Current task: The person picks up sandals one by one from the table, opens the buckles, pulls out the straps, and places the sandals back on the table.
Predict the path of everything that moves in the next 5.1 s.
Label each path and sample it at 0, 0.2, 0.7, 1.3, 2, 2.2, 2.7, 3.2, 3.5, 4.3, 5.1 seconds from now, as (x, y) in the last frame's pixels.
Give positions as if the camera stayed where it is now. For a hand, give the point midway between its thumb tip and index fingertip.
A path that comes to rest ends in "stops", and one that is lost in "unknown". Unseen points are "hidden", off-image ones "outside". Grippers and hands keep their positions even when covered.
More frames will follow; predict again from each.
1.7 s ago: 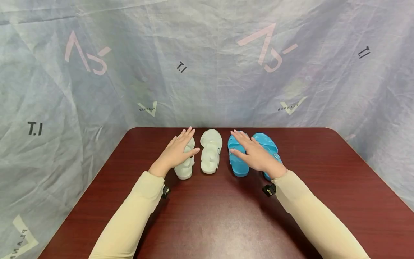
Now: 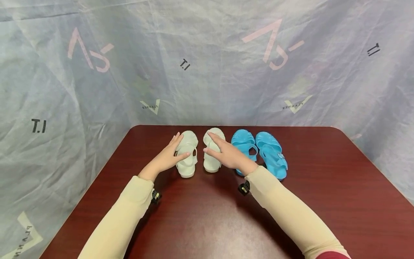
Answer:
left hand: (186, 143) (185, 144) (180, 145) (178, 147) (178, 152) (178, 154) (179, 155) (181, 156) (180, 156) (180, 157) (180, 159)
right hand: (206, 140) (205, 140) (202, 141) (198, 144) (194, 154) (194, 155) (194, 155) (194, 156) (193, 156) (193, 158) (193, 160)

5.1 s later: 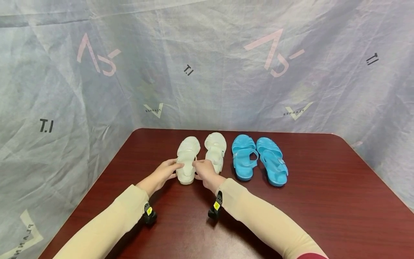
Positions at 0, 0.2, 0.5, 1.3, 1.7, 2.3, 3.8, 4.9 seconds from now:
white sandal: (188, 160) (188, 161) (187, 161) (187, 164) (187, 166) (187, 168) (186, 172) (186, 175)
left hand: (181, 162) (181, 162) (181, 163) (181, 166) (180, 167) (179, 170) (179, 175) (179, 178)
right hand: (194, 163) (194, 163) (194, 165) (193, 168) (194, 169) (193, 172) (193, 177) (193, 181)

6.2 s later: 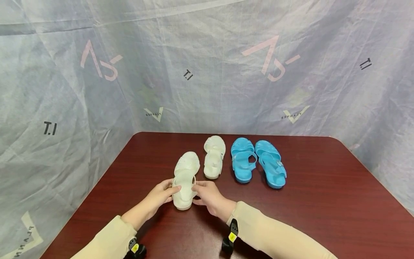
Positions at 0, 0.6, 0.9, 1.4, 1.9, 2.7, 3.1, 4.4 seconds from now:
right hand: (193, 186) (193, 184) (193, 179) (183, 165) (173, 174) (172, 180) (174, 181) (175, 182)

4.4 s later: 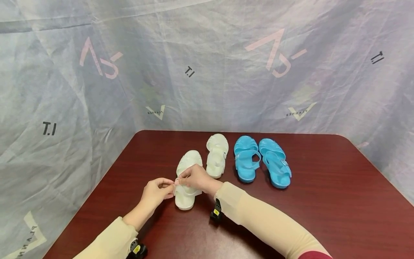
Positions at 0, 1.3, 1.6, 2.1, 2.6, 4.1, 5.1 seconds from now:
left hand: (175, 186) (177, 183) (176, 184) (178, 179) (179, 178) (179, 180) (177, 181)

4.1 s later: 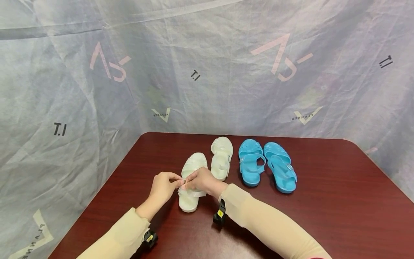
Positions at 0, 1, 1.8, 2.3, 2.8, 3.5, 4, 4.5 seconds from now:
right hand: (183, 186) (183, 187) (184, 188) (183, 185) (183, 179) (186, 178) (186, 182) (186, 185)

